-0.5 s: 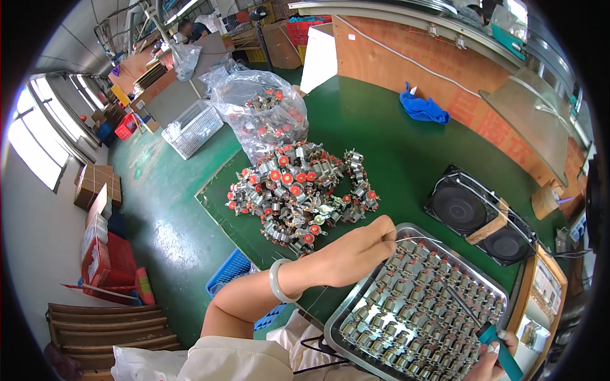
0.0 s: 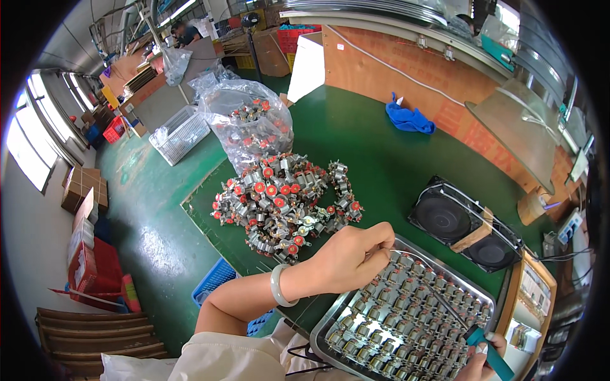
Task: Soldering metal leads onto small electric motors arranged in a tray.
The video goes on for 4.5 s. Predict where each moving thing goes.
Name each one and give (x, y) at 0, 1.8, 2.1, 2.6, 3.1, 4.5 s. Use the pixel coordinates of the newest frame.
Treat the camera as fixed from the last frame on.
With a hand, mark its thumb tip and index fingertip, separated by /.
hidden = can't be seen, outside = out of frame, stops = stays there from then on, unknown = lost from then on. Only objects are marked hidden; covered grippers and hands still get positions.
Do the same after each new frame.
thin solder wire: (401, 251) (384, 247) (390, 254) (389, 260) stops
left hand: (386, 252)/(385, 249) (374, 249)/(372, 245) (375, 255)/(374, 252) (375, 258)/(374, 257) stops
right hand: (484, 348)/(492, 334) (484, 343)/(489, 337) (483, 338)/(490, 331) (479, 337)/(483, 331) (478, 338)/(481, 333) (474, 335)/(479, 331)

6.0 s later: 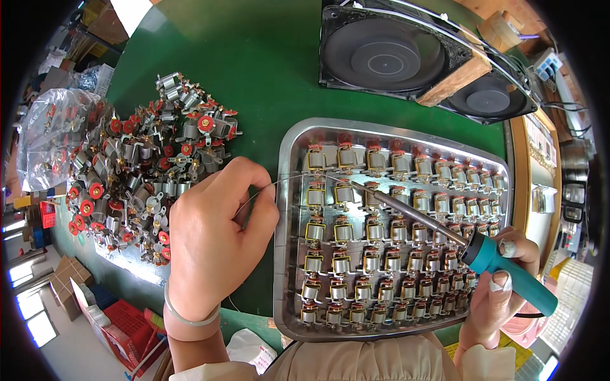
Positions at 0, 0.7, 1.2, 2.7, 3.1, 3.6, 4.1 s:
teal-handled soldering iron: (478, 252) (472, 251) (472, 251) (458, 260) (452, 255) (462, 257) (504, 299)
thin solder wire: (283, 179) (279, 182) (280, 183) (257, 182) (254, 187) (242, 175) (224, 173)
left hand: (259, 196)/(254, 196) (261, 198)/(254, 197) (261, 197)/(255, 197) (234, 200)/(228, 200) (235, 204)/(230, 204) (223, 196)/(220, 196) (190, 192)/(190, 202)
right hand: (494, 283)/(502, 247) (490, 282)/(498, 246) (490, 280)/(497, 246) (477, 299)/(488, 255) (469, 291)/(483, 249) (482, 293)/(490, 252) (518, 331)/(525, 291)

